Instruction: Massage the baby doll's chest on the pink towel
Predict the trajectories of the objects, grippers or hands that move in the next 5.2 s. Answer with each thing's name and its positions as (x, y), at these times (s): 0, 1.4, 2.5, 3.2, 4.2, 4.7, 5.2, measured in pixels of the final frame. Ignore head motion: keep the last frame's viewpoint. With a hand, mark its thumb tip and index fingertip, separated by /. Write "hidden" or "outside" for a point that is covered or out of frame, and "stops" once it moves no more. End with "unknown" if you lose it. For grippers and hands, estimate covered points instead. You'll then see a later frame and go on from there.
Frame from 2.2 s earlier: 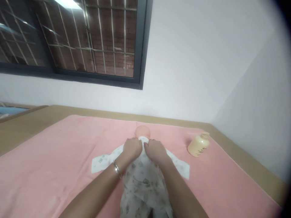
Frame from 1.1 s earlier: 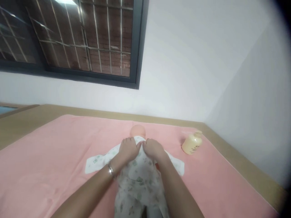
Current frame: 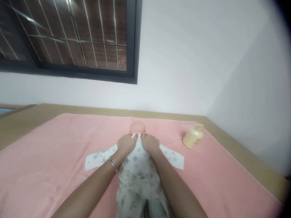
baby doll in white patterned onesie: (138, 164) (134, 159) (135, 163) (140, 170) (144, 165) (136, 158) (136, 158)
left hand: (137, 134)/(132, 139) (145, 164)/(142, 166) (144, 175)/(146, 176) (142, 172)/(145, 175) (133, 148)/(129, 155) unknown
right hand: (143, 135)/(145, 139) (128, 146)/(122, 141) (132, 143)/(127, 136) (134, 143)/(130, 134) (160, 147)/(158, 151) (212, 107)/(208, 105) (190, 119)/(186, 119)

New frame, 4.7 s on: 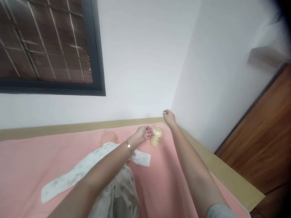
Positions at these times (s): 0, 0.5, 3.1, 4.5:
right hand: (164, 114)/(162, 112) (153, 125)/(151, 125) (89, 164)/(96, 140) (106, 144)/(100, 139)

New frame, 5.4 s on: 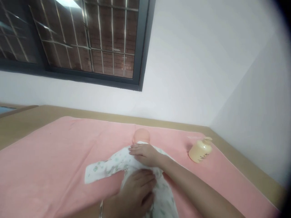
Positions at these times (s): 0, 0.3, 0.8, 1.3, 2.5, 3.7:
baby doll in white patterned onesie: (143, 171) (144, 172) (142, 174) (140, 180) (144, 186) (145, 183)
left hand: (151, 194)/(161, 182) (151, 194)/(160, 186) (152, 199)/(161, 188) (149, 204)/(156, 199) (151, 202)/(162, 192) (151, 196)/(163, 188)
right hand: (136, 156)/(129, 154) (139, 159)/(133, 152) (143, 156)/(136, 149) (138, 160)/(132, 155) (140, 157)/(135, 149) (133, 157)/(133, 146)

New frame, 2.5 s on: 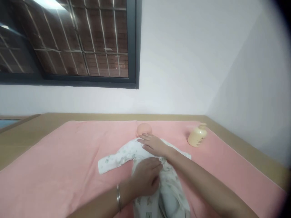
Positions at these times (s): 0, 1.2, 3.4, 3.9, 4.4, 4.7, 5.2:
left hand: (157, 178)/(165, 170) (156, 174)/(165, 167) (143, 137)/(141, 142) (143, 137)/(142, 140) (145, 137)/(143, 142) (143, 134)/(140, 143) (148, 134)/(142, 141)
right hand: (144, 146)/(138, 141) (137, 147)/(136, 139) (151, 139)/(153, 143) (153, 140)/(154, 144) (152, 136)/(153, 141) stops

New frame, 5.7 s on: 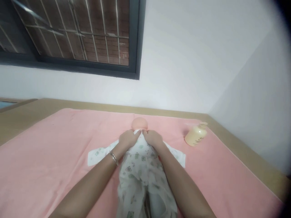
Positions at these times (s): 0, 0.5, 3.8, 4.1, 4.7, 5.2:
right hand: (144, 130)/(145, 135) (144, 129)/(145, 135) (145, 139)/(147, 141) (144, 132)/(146, 137) (146, 130)/(147, 135) (144, 132)/(147, 136)

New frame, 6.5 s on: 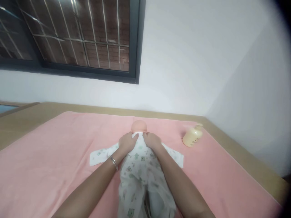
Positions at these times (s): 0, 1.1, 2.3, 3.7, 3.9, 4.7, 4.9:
right hand: (145, 132)/(145, 137) (144, 135)/(147, 139) (148, 133)/(149, 137) (144, 136)/(146, 140) (143, 137)/(146, 142) (144, 131)/(145, 137) (144, 131)/(145, 137)

